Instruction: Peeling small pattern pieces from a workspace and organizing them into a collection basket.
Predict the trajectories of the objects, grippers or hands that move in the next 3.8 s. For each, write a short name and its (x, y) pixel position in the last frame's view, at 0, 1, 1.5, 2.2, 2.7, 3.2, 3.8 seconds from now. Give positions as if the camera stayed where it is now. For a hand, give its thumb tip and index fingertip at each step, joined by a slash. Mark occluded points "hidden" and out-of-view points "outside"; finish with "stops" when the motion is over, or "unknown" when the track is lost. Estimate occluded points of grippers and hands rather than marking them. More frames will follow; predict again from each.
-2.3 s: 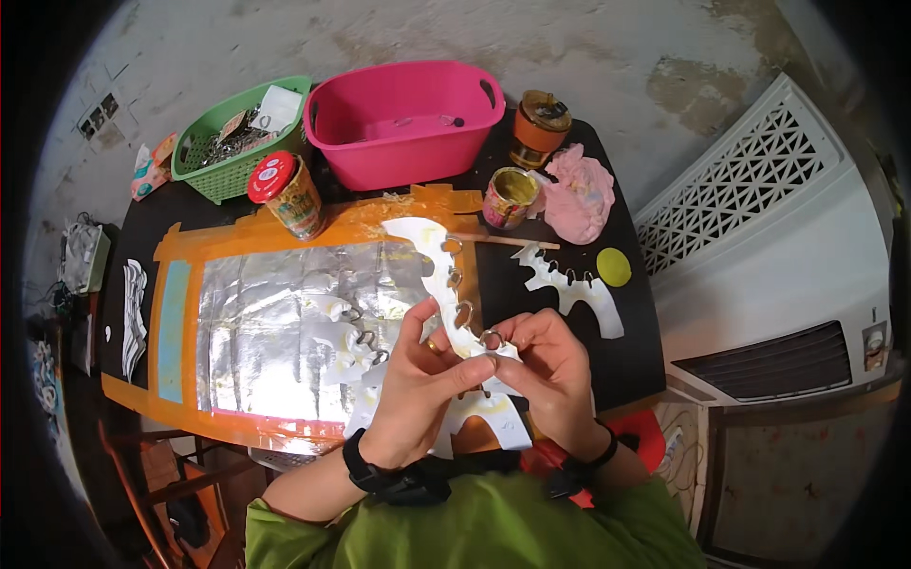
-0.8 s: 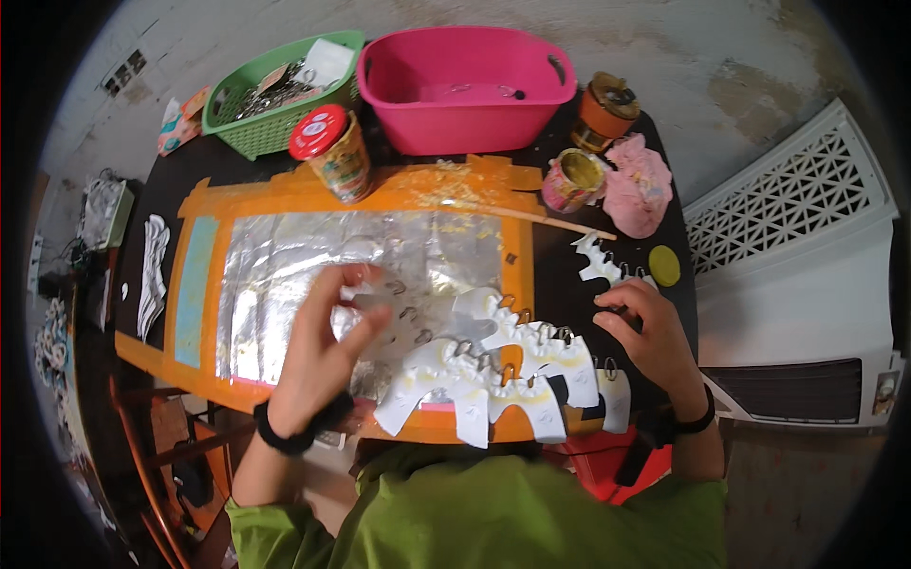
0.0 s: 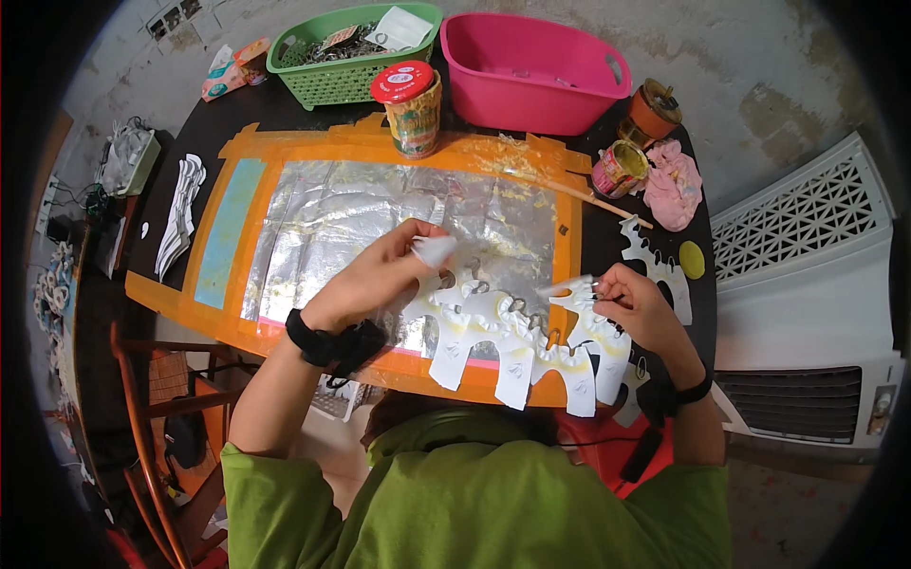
bunch of white pattern pieces with rings: (487, 320) (497, 325) (492, 287) (428, 270) (398, 280) (387, 274) (365, 268)
left hand: (444, 253)/(451, 242) (495, 327)/(486, 276) (520, 301)/(495, 251) (415, 267)/(424, 256) (350, 266)/(360, 254) (341, 269)/(270, 214) (343, 281)/(321, 247)
right hand: (596, 312)/(602, 298) (497, 270)/(501, 250) (516, 249)/(510, 239) (524, 330)/(529, 264) (549, 320)/(536, 292) (564, 323)/(552, 298) (612, 282)/(616, 236)

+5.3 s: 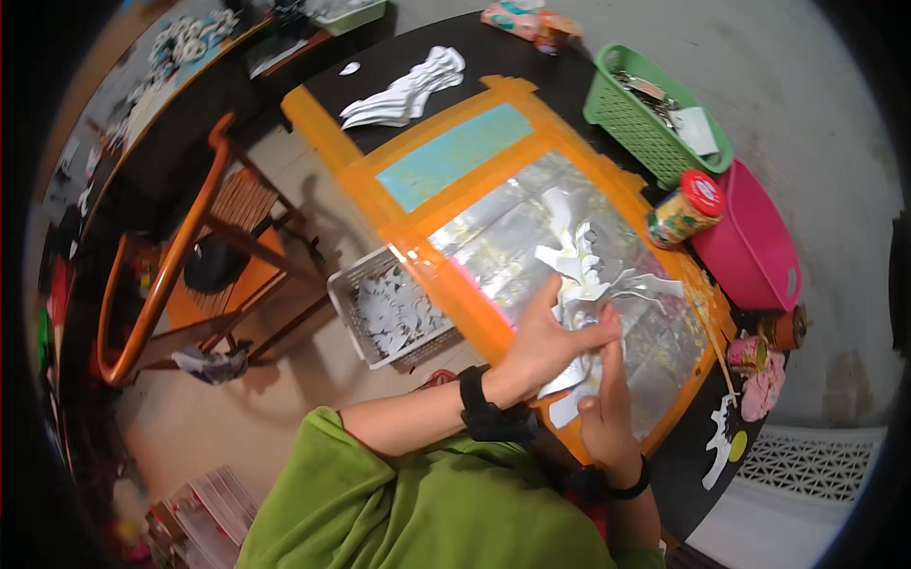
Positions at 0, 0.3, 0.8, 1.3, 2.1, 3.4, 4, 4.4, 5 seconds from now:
bunch of white pattern pieces with rings: (576, 299) (472, 342) (344, 326) (403, 300) hidden hidden hidden hidden hidden
white pattern piece with metal rings: (719, 441) (719, 441) (719, 441) (719, 441) (710, 421) (384, 309) hidden hidden hidden
stack of white pattern pieces: (407, 92) (407, 92) (407, 92) (407, 92) (407, 92) (407, 92) (407, 92) (407, 92) (432, 77)
left hand: (617, 328)/(595, 281) (486, 343)/(486, 305) (346, 326)/(349, 319) (420, 350)/(408, 310) (455, 424)/(490, 402) (397, 309)/(395, 306) (381, 318)/(382, 317) (348, 263)/(357, 256) (391, 113)/(419, 88)
right hand: (577, 396)/(612, 318) (516, 439)/(534, 321) (502, 395)/(541, 325) (494, 400)/(527, 332) (697, 441)/(713, 432) (540, 395)/(556, 342) (534, 393)/(558, 347) (539, 388)/(565, 347) (524, 392)/(549, 349)

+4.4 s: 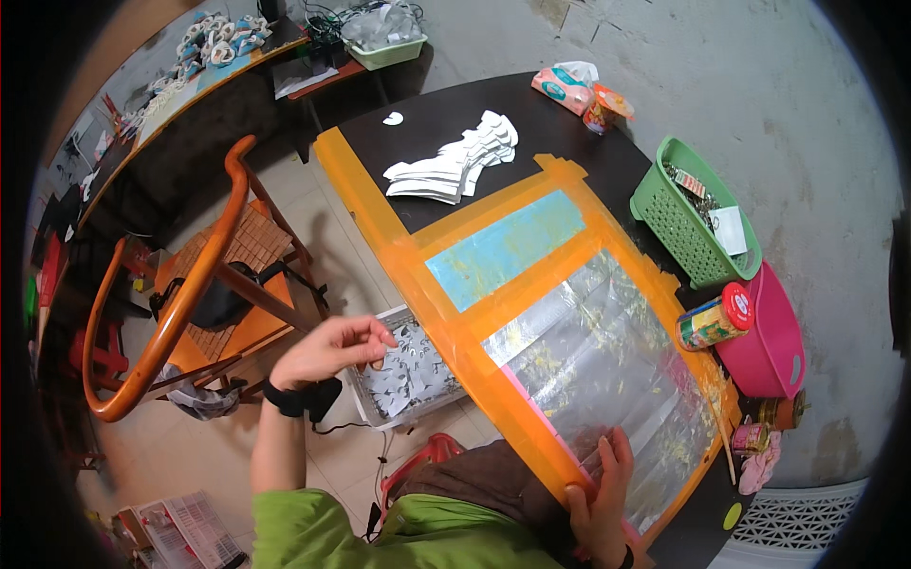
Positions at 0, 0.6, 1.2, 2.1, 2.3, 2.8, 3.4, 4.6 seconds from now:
stack of white pattern pieces: (455, 162) (480, 145) (337, 293) (397, 376) (407, 371) (396, 377) hidden hidden
left hand: (381, 347)/(388, 338) (433, 178)/(466, 155) (303, 355)/(316, 311) (399, 386)/(399, 369) (410, 372)/(413, 366) (383, 396)/(381, 387) (375, 443)/(370, 439) (389, 422)/(375, 421)
right hand: (570, 485)/(595, 446) (550, 484)/(581, 447) (571, 474)/(604, 427) (474, 391)/(501, 312) (512, 404)/(501, 316) (506, 400)/(506, 315) (506, 395)/(526, 311) unknown

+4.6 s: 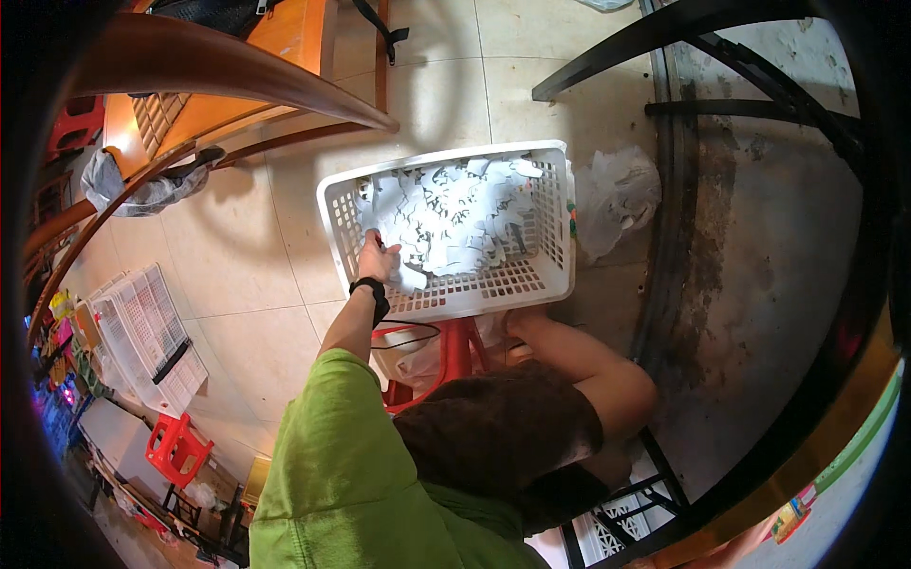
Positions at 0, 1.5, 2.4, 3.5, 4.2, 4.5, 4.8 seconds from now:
left hand: (397, 249)/(379, 240) (455, 237)/(451, 219) (584, 244)/(591, 228) (659, 262)/(658, 242) (450, 267)/(439, 252) (443, 231)/(435, 205) (425, 473)/(448, 444)

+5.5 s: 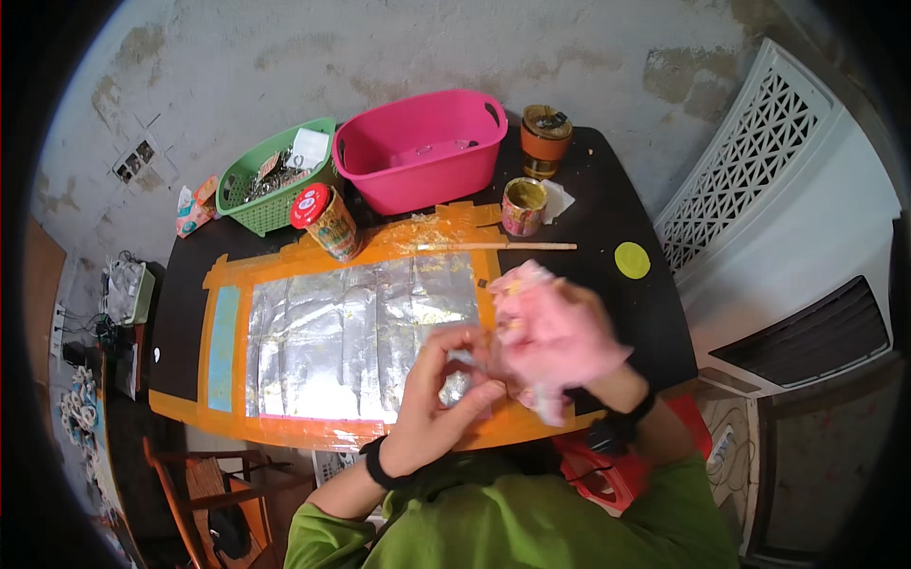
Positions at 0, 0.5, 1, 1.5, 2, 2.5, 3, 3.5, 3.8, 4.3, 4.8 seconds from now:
pink cloth: (548, 339) (480, 359) (436, 358) (394, 331) (419, 351) (412, 338) (407, 336) (413, 339) (411, 337) (421, 334) (422, 335)
left hand: (499, 389)/(479, 335) (434, 341)/(441, 316) (389, 321)/(392, 311) (443, 386)/(431, 352) (355, 353)/(383, 387) (374, 337)/(431, 386) (387, 343)/(459, 376) (386, 338)/(448, 369) (411, 355)/(447, 377) (347, 342)/(434, 346) (328, 336)/(397, 321)
right hand: (540, 308)/(511, 300) (506, 334)/(491, 329) (563, 293)/(491, 313) (560, 293)/(449, 320) (507, 364)/(511, 343) (473, 354)/(476, 343) (471, 364)/(454, 354) (465, 367)/(446, 358) (456, 372)/(454, 362) (483, 326)/(488, 330) (471, 364)/(470, 347)

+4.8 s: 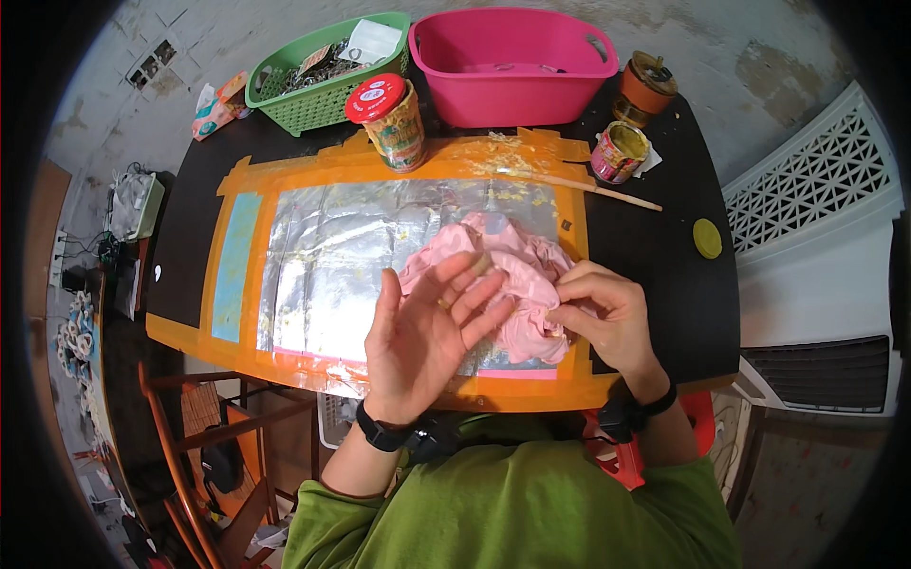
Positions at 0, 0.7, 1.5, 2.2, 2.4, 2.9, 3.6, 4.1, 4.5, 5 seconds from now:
pink cloth: (495, 277) (481, 283) (484, 290) (477, 288) (482, 286) (481, 288) (480, 292) (477, 290) (488, 287) (486, 308)
left hand: (382, 267)/(472, 257) (516, 337)/(500, 317) (511, 336)/(505, 318) (510, 338)/(518, 314) (476, 296)/(501, 288) (464, 307)/(500, 286) (488, 329)/(497, 290) (492, 332)/(500, 299) (446, 288)/(489, 284) (397, 140)/(371, 66)
right hand: (546, 319)/(548, 300) (558, 310)/(558, 299) (524, 346)/(523, 329) (521, 334)/(533, 327) (515, 339)/(527, 334) (524, 325)/(515, 298) (504, 341)/(515, 329) (502, 342)/(518, 334) (526, 342)/(540, 334) (617, 285)/(602, 266)

